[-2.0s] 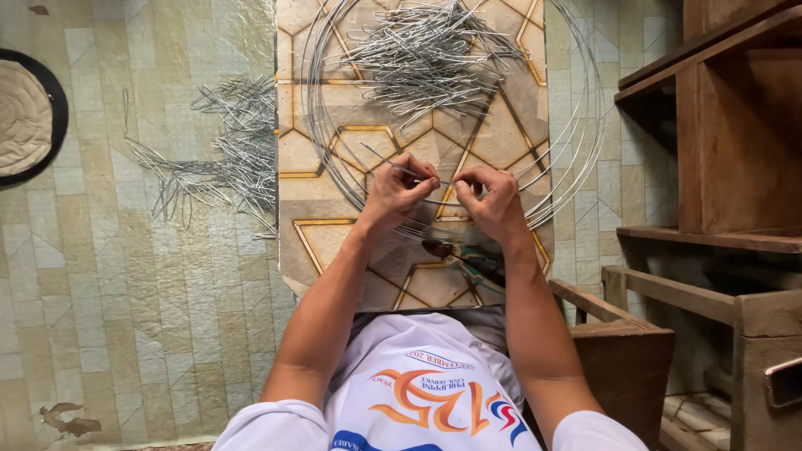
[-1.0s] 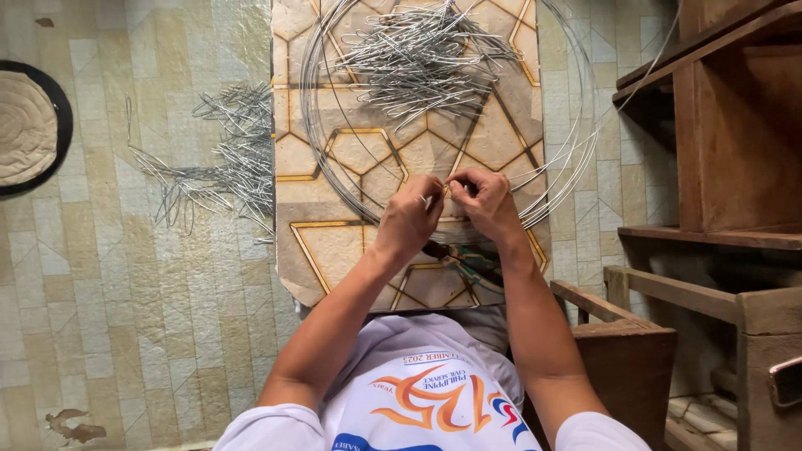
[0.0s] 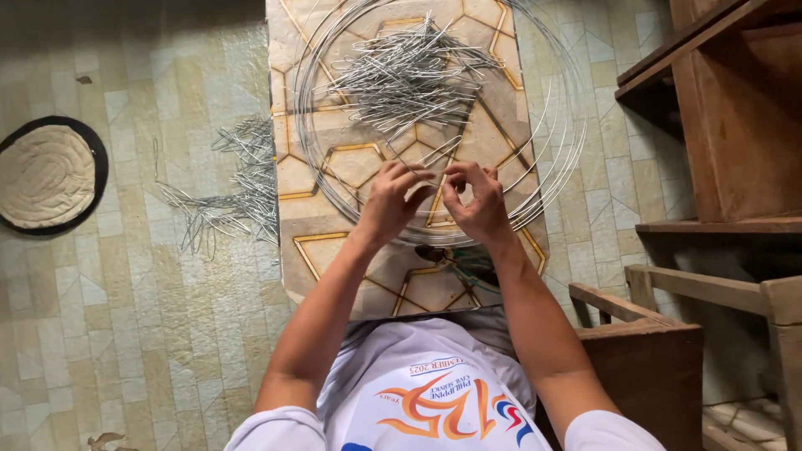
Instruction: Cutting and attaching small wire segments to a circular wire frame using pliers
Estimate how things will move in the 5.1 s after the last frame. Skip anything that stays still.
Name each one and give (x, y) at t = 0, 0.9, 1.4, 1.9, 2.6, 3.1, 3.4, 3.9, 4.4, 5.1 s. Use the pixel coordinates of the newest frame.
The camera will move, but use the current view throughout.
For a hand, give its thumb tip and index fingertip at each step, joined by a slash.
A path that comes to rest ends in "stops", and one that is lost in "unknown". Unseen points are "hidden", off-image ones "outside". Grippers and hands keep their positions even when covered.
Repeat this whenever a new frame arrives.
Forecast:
large circular wire coil: (439, 115) (421, 114) stops
left hand: (435, 189)/(435, 178) (426, 187)/(428, 186) (425, 192)/(425, 191) (427, 188)/(428, 186) stops
right hand: (444, 185)/(443, 172) (412, 190)/(494, 160) (406, 181)/(490, 160) (421, 178)/(478, 167) (427, 172)/(447, 168) (436, 170)/(445, 169) (442, 170)/(446, 171) (451, 172)/(452, 175) (447, 170)/(450, 181) (467, 160)/(463, 167)

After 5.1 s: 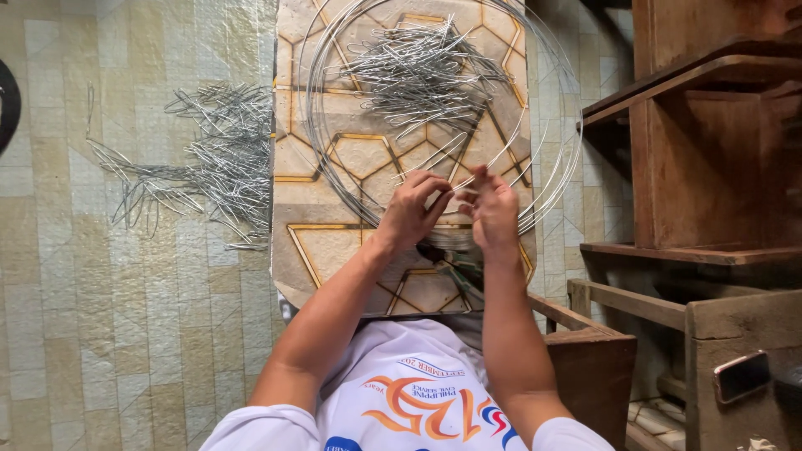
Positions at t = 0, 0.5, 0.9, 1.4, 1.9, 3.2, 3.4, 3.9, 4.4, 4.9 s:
green-handled cutting pliers: (459, 266) (459, 266) (459, 266) (458, 267) (597, 185) (539, 251) (558, 266) (465, 259) (473, 269) (473, 269)
large circular wire coil: (441, 115) (445, 118) (445, 120) (451, 122) (452, 124) (434, 130) (414, 121) (408, 121) (415, 121) (417, 117)
short straight wire segment: (434, 184) (439, 185) (441, 188) (431, 195) (427, 203) (404, 188) (397, 192) (400, 201) (423, 221) (402, 200)
left hand: (451, 192)/(450, 191) (452, 199)/(460, 187) (447, 201)/(448, 191) (437, 204)/(434, 199) (430, 213)/(430, 204) (409, 188)/(411, 186) (394, 190)/(398, 192) (401, 205)/(383, 210) (420, 224)/(403, 220) (438, 205)/(432, 207)
right hand: (482, 168)/(474, 175) (483, 162)/(485, 168) (521, 157)/(529, 159) (455, 297)/(466, 253) (593, 164)/(588, 178) (530, 237)/(527, 244) (541, 255)/(537, 249) (461, 278)/(477, 246) (502, 186)/(495, 189) (489, 218)/(496, 208)

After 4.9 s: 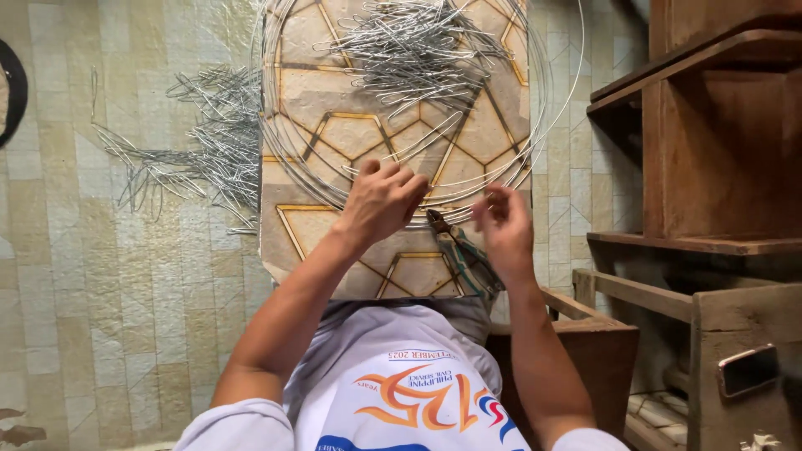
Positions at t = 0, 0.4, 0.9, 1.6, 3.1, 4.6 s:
green-handled cutting pliers: (461, 252) (461, 253) (466, 237) (461, 230) stops
large circular wire coil: (403, 94) (394, 99) (385, 99) (386, 100) (389, 99) (406, 88)
left hand: (425, 187)/(419, 188) (418, 183)/(410, 187) (415, 185)/(409, 189) (414, 185)/(408, 190) (418, 190)/(412, 195) (453, 184)/(452, 166)
right hand: (479, 201)/(487, 190) (460, 271)/(470, 247) (463, 256)/(465, 254) (457, 249)/(462, 247) (459, 247)/(461, 231) (438, 249)/(457, 247)

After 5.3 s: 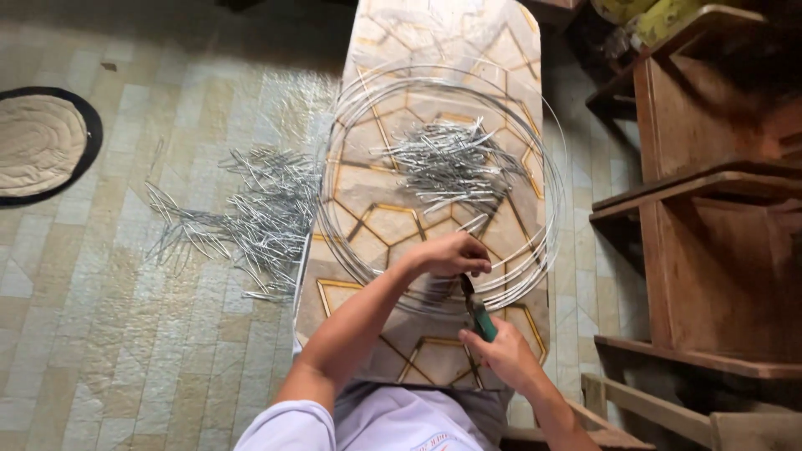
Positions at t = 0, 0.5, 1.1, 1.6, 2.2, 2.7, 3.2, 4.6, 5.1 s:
left hand: (492, 268)/(480, 275) (488, 265)/(479, 272) (480, 248)/(470, 251) (453, 271)/(450, 272) stops

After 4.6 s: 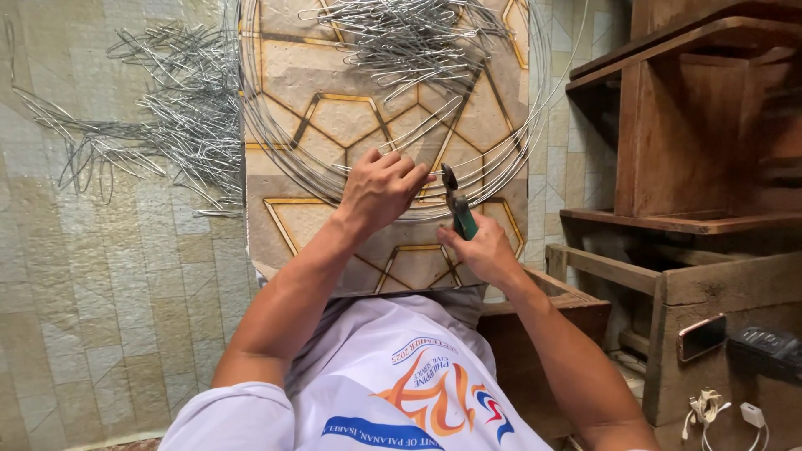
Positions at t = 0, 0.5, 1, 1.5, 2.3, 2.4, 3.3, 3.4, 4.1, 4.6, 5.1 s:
green-handled cutting pliers: (457, 207) (456, 208) (461, 206) (477, 158) (468, 160) (467, 160) (468, 159) (468, 158) (431, 200) (421, 155) (421, 164)
large circular wire coil: (393, 78) (394, 81) (407, 75) (407, 75) (407, 75) (407, 75) (407, 75) (407, 75) (407, 75) (407, 75) (416, 83)
short straight wire segment: (385, 174) (385, 174) (388, 172) (390, 175) hidden hidden hidden hidden (373, 148) (365, 103) (345, 95)
left hand: (429, 171)/(418, 178) (429, 171)/(417, 178) (428, 170)/(421, 175) (429, 176)/(417, 182) (435, 108)/(431, 95) (428, 136)/(423, 119) (405, 146)/(409, 132) (402, 154)/(405, 140) (384, 153)/(383, 146) (366, 83)/(372, 70) (347, 100)/(353, 91)
right hand: (433, 230)/(451, 240) (438, 228)/(454, 237) (437, 228)/(454, 237) (470, 181)/(501, 154) (466, 181)/(501, 157) (466, 182)/(499, 158) (466, 187)/(490, 161) (467, 187)/(489, 161) (432, 239)/(452, 214) (434, 189)/(441, 156) (566, 138)/(591, 136)

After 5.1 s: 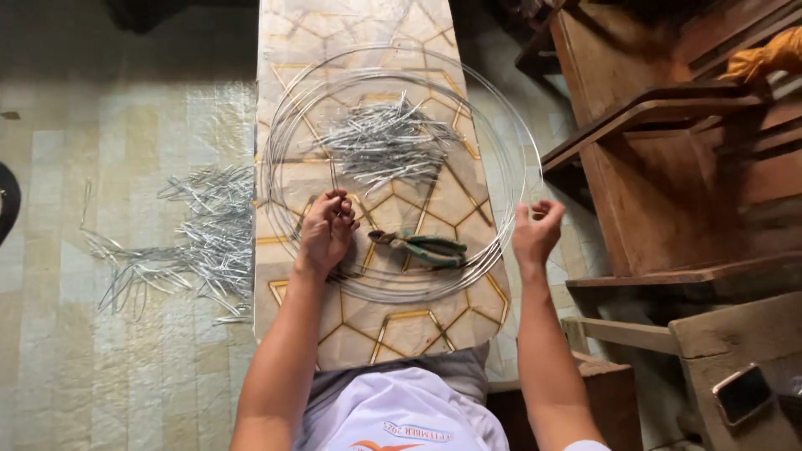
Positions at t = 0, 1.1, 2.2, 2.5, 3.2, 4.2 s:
short straight wire segment: (336, 194) (339, 195) (334, 199) (332, 194) (353, 202) (356, 221)
left hand: (337, 198)/(342, 191) (341, 195)/(344, 189) (329, 194)/(334, 181) (328, 190)/(329, 177) (345, 200)/(335, 175) (355, 216)/(355, 204)
right hand: (524, 205)/(544, 201) (427, 221)/(423, 210) (402, 218)/(411, 201) (401, 214)/(409, 199) (403, 214)/(410, 213) (396, 214)/(403, 216)

